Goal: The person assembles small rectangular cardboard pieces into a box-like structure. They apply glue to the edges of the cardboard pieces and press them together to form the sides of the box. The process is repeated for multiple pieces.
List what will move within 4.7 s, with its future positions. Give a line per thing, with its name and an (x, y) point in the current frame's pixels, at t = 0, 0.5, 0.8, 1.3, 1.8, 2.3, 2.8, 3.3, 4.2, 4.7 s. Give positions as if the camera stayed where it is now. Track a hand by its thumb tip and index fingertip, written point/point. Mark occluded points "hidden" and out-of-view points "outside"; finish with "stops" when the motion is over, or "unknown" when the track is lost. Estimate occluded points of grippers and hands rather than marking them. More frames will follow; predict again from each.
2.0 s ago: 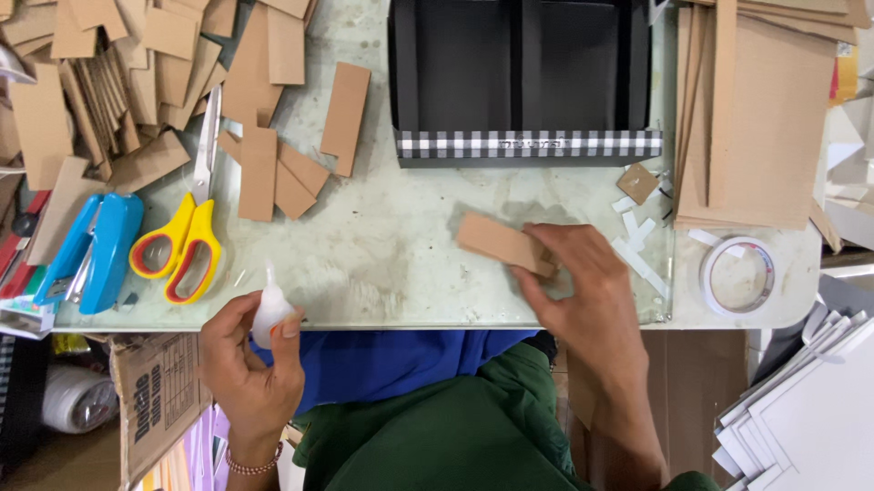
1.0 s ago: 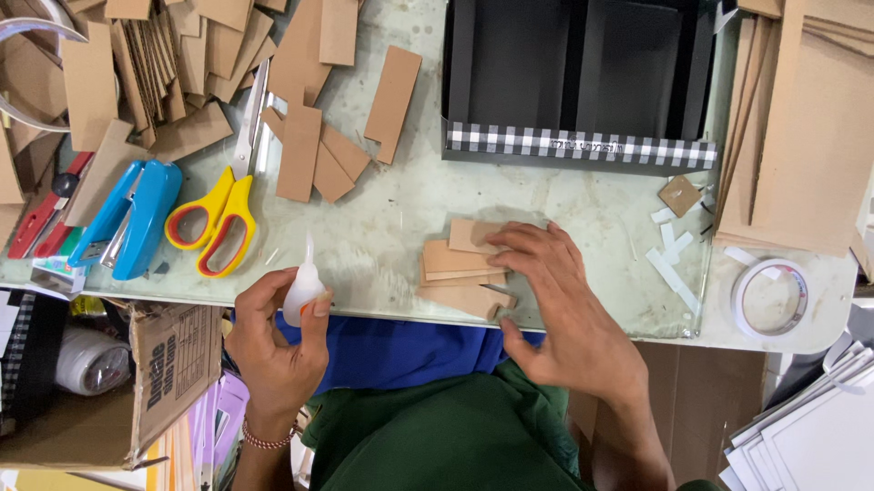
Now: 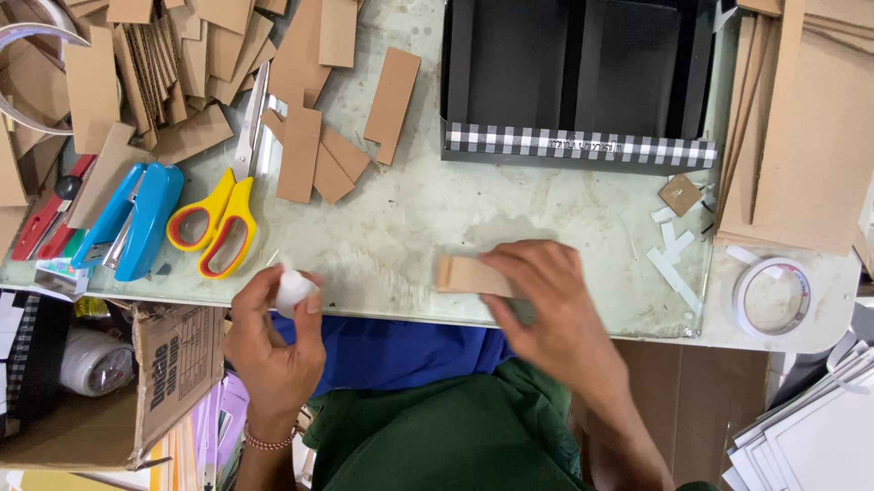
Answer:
small white glue bottle: (294, 288) (269, 279) (280, 279) (280, 277) (280, 277) (280, 277) (280, 277) (280, 277) (276, 276) (283, 278)
notched cardboard strip: (492, 276) (578, 248) (607, 222) (614, 225) stops
darker notched cardboard strip: hidden (525, 259) (525, 259) (532, 260) (561, 260) (493, 306) (490, 328) (414, 284) (615, 265) (615, 265)
pale notched cardboard strip: hidden hidden hidden hidden (530, 256) (530, 256) (530, 256) (530, 256) (525, 257) (607, 279)
small stack of notched cardboard strips: (475, 276) (526, 264) (526, 264) (526, 264) (526, 264) (526, 264) (526, 264) (526, 264) (522, 262) (604, 284)
left hand: (308, 292)/(280, 271) (292, 270)/(269, 263) (304, 288)/(243, 257) (216, 397)/(131, 368) (355, 412)/(315, 386) (477, 318)/(468, 280) (464, 321)/(475, 321) (300, 324)/(192, 332) (291, 271)/(273, 261) (296, 274)/(277, 262)
right hand: (481, 303)/(482, 260) (565, 271)/(578, 240) (597, 252)/(604, 236) (540, 288)/(554, 260) (596, 269)/(584, 272) (528, 311)/(520, 290) (531, 350)/(516, 329) (437, 304)/(438, 293) (531, 279)/(533, 245) (584, 306)/(607, 272)

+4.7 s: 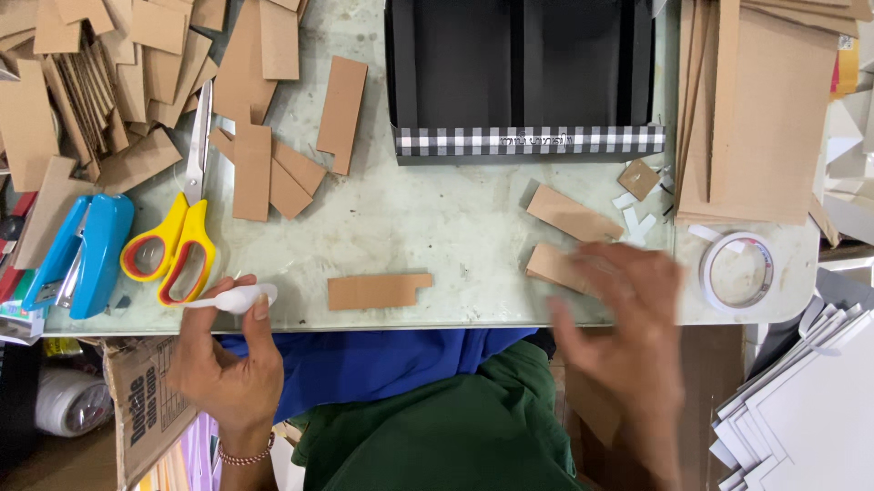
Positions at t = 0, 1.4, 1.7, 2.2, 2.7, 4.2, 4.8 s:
small white glue bottle: (242, 299) (205, 320) (282, 319) (372, 322) (382, 318) (344, 331) (262, 339)
notched cardboard strip: (574, 217) (563, 209) (399, 271) stops
left hand: (255, 293)/(234, 283) (215, 320)/(200, 310) (285, 330)/(268, 298) (389, 319)/(374, 303) (399, 316)/(384, 299) (358, 326)/(343, 316) (250, 347)/(239, 326)
right hand: (550, 297)/(568, 262) (572, 228)/(579, 203) (406, 288)/(403, 264) (417, 292)/(437, 238) (423, 287)/(437, 241) (419, 289)/(433, 248) (419, 294)/(433, 252)

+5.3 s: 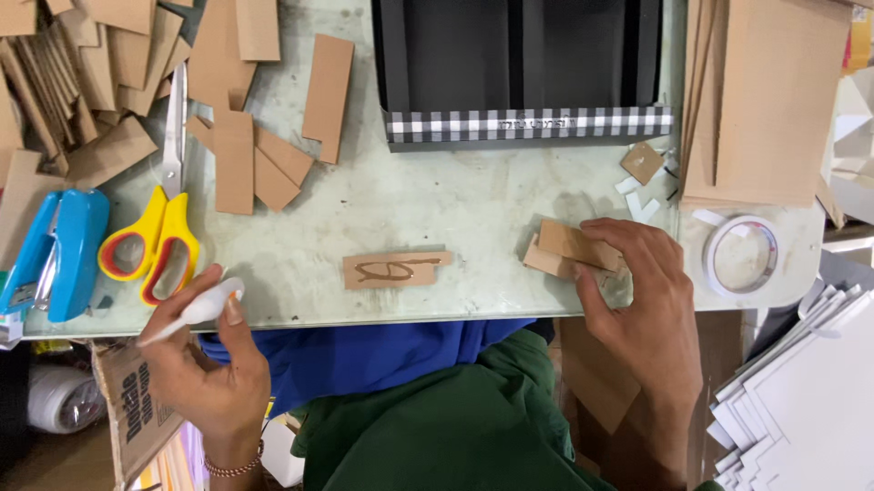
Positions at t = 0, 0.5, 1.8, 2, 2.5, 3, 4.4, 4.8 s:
darker notched cardboard strip: (579, 245) (495, 269) (366, 274) (366, 274) (369, 274) (376, 282) (394, 323) (400, 302)
left hand: (224, 300)/(190, 293) (191, 440)/(96, 413) (342, 381)/(278, 344) (345, 383)/(281, 345) (362, 376)/(316, 331) (331, 352)/(296, 318) (352, 330)/(378, 333) (360, 305)/(359, 304)
right hand: (583, 268)/(587, 234) (492, 292)/(507, 268) (368, 291)/(372, 272) (367, 294)/(373, 272) (389, 293)/(385, 263) (398, 294)/(392, 266) (430, 315)/(418, 304) (447, 294)/(430, 283)

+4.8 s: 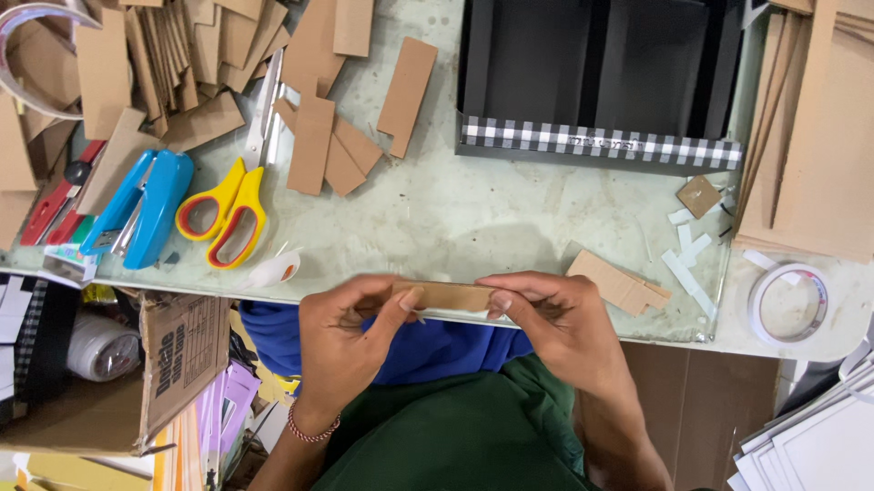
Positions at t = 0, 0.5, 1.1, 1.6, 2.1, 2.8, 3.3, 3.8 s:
small white glue bottle: (275, 269) (275, 269) (275, 269) (298, 284) (391, 322) (372, 314) (379, 327) (428, 320)
darker notched cardboard strip: (451, 296) (446, 263) (441, 260) (436, 263) (437, 259) (443, 255) stops
left hand: (414, 292)/(412, 292) (417, 258)/(399, 239) (315, 295)/(236, 308) (318, 278)/(298, 262) (405, 322)/(393, 303) (385, 310)/(373, 299) (390, 324)/(382, 311) (441, 321)/(435, 305)
right hand: (497, 295)/(480, 283) (580, 277)/(582, 272) (456, 285)/(464, 245) (455, 282)/(460, 257) (455, 288)/(466, 248) (461, 283)/(469, 250) (460, 283)/(469, 250) (471, 285)/(472, 248)

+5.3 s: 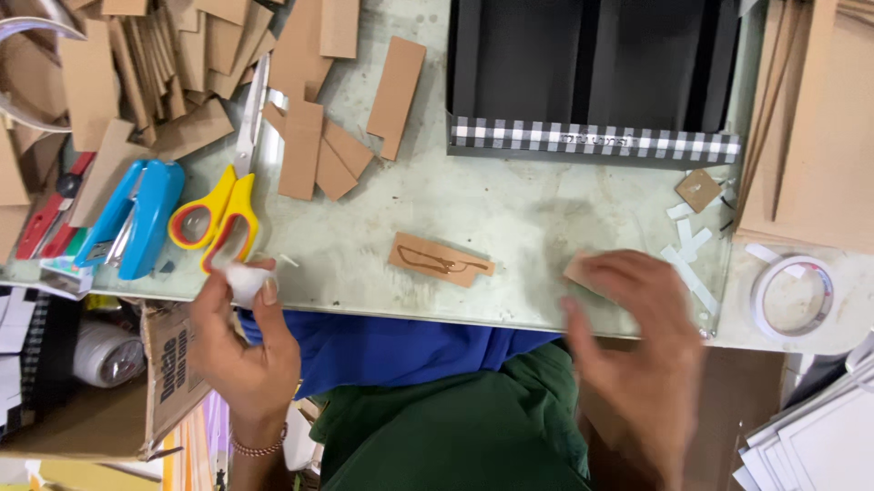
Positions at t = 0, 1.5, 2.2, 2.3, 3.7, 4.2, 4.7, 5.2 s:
pale notched cardboard strip: (601, 280) (429, 262) (429, 261) (429, 261) (443, 309) (439, 327) (434, 364) (430, 358)
left hand: (261, 287)/(230, 266) (375, 284)/(357, 240) (378, 282)/(363, 242) (378, 282)/(364, 242) (422, 326)/(421, 294) (378, 330)/(405, 270) (364, 382)/(472, 306) (370, 384)/(472, 305)
right hand: (562, 298)/(579, 272) (430, 278)/(443, 252) (428, 276)/(441, 248) (429, 276)/(442, 250) (449, 321)/(455, 297) (438, 339)/(450, 309) (435, 382)/(448, 339) (432, 374)/(445, 335)

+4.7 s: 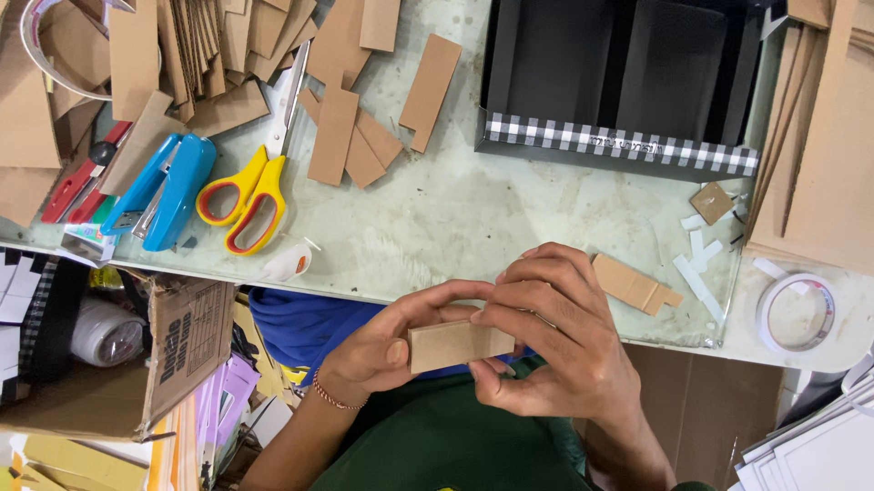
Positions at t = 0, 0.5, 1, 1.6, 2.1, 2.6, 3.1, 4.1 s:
pale notched cardboard strip: (459, 345) (456, 339) (447, 330) (446, 338) (448, 351) (461, 323) (468, 309) (469, 326)
left hand: (399, 351)/(497, 293) (404, 354)/(497, 291) (392, 337)/(492, 297) (385, 344)/(490, 304) (391, 358)/(496, 304) (416, 371)/(450, 284) (449, 305)/(441, 309) (469, 359)/(473, 301)
right hand: (464, 359)/(478, 318) (461, 350)/(475, 314) (517, 336)/(516, 306) (509, 337)/(511, 302) (496, 332)/(501, 341) (518, 314)/(524, 318) (506, 323)/(511, 290) (468, 347)/(484, 306)

